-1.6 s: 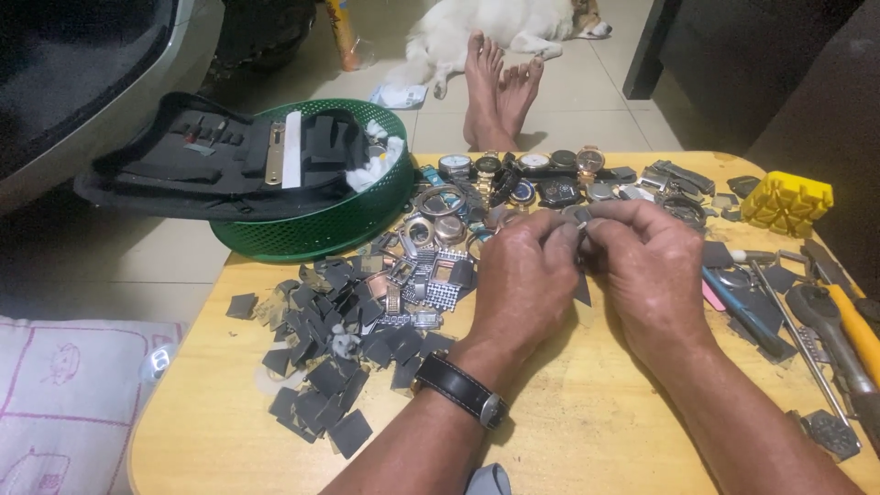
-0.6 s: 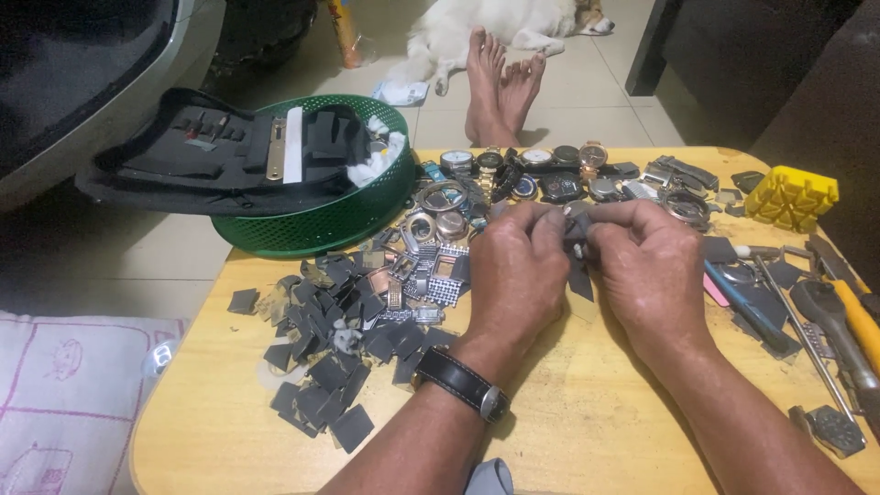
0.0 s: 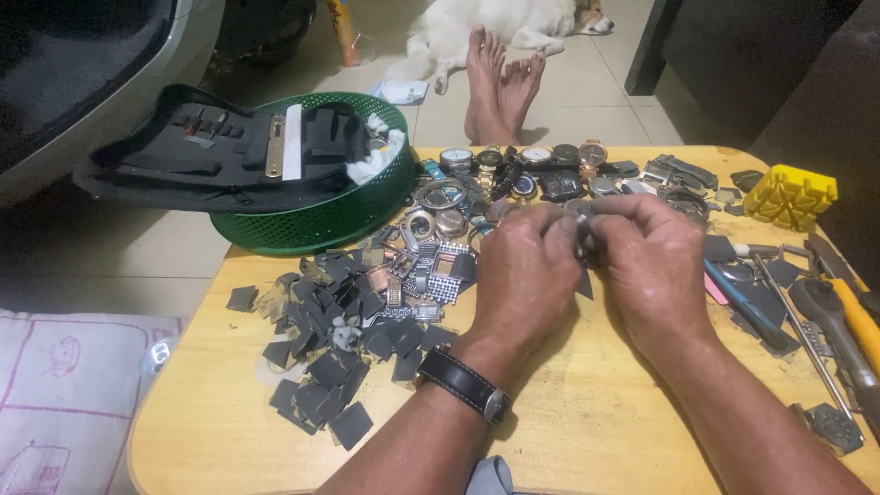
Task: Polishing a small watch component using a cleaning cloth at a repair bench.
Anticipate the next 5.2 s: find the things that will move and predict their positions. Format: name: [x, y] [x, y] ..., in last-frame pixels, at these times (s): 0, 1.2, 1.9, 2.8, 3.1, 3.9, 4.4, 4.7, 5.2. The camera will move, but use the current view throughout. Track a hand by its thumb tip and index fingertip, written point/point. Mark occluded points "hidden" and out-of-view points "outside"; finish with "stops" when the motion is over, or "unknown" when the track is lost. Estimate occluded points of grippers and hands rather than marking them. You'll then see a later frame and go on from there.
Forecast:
small grey piece of sandpaper: [580, 209] [584, 215] [584, 211] [579, 210] [577, 208] [580, 209] [607, 198] [576, 212] [574, 211]
right hand: [593, 226]/[588, 203] [594, 232]/[586, 209] [597, 224]/[589, 202] [590, 230]/[591, 204] [592, 227]/[591, 210] [601, 210]/[613, 190] [614, 207]/[623, 183] [591, 221]/[594, 195] [594, 218]/[596, 199]

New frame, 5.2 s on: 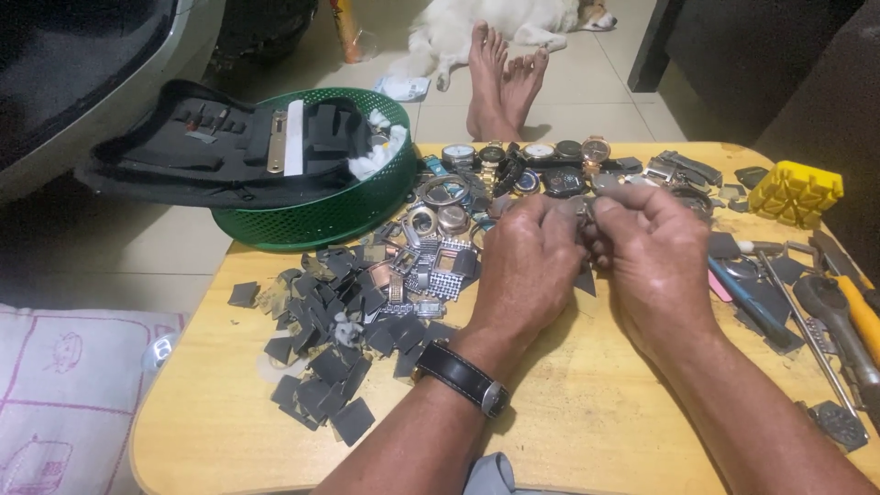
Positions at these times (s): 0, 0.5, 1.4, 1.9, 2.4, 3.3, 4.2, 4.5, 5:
left hand: [569, 210]/[584, 223] [556, 217]/[571, 217] [555, 215]/[567, 212] [550, 215]/[563, 210] [549, 213]/[562, 208] [577, 211]/[585, 216] [556, 214]/[575, 214] [562, 215]/[577, 214] [554, 216]/[572, 215]
right hand: [598, 212]/[600, 193] [592, 207]/[592, 193] [580, 213]/[576, 203] [585, 220]/[578, 203] [588, 220]/[576, 202] [594, 210]/[582, 187] [604, 216]/[591, 198] [601, 218]/[588, 195] [589, 219]/[574, 203]

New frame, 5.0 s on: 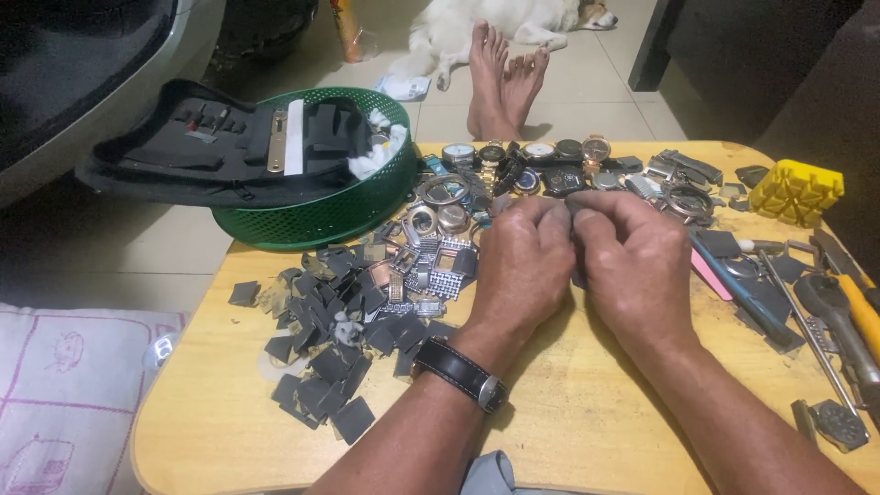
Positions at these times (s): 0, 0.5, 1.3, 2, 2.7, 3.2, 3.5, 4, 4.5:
left hand: [552, 215]/[571, 215] [554, 213]/[573, 213] [561, 218]/[585, 226] [557, 217]/[579, 232] [550, 214]/[573, 224] [548, 217]/[567, 215] [550, 215]/[570, 217] [556, 215]/[573, 221] [562, 220]/[580, 219]
right hand: [586, 218]/[572, 203] [599, 215]/[593, 194] [586, 222]/[572, 204] [587, 223]/[573, 205] [583, 223]/[564, 207] [596, 221]/[579, 198] [597, 220]/[582, 201] [593, 221]/[578, 206] [601, 218]/[588, 200]

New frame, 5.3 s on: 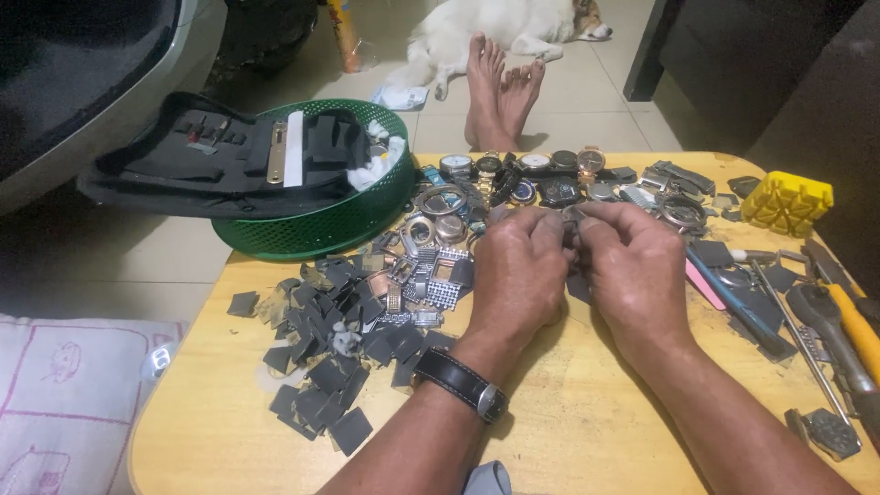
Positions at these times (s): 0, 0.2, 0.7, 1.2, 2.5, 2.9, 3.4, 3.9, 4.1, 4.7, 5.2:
small metal watch case: [569, 230] [569, 229] [572, 231] [570, 234] [558, 232] [559, 226] [555, 226] [561, 225] [559, 222] [571, 223] [558, 214]
small grey piece of sandpaper: [573, 214] [574, 217] [572, 213] [571, 217] [551, 206] [560, 198] [552, 207] [558, 199] [561, 196] [574, 198] [567, 220]
left hand: [550, 227]/[564, 225] [544, 222]/[558, 219] [556, 230]/[571, 228] [548, 227]/[565, 229] [548, 222]/[567, 215] [541, 220]/[561, 214] [540, 218]/[558, 213] [544, 217]/[564, 213] [542, 213]/[564, 210] [551, 220]/[570, 218] [543, 212]/[554, 205]
right hand: [590, 227]/[580, 208] [589, 230]/[575, 212] [577, 224]/[566, 207] [579, 229]/[565, 212] [560, 201]/[569, 187] [571, 196]/[574, 188] [561, 207]/[560, 199] [571, 194]/[569, 186] [571, 190]/[563, 196] [580, 191]/[581, 184] [592, 199]/[600, 199]

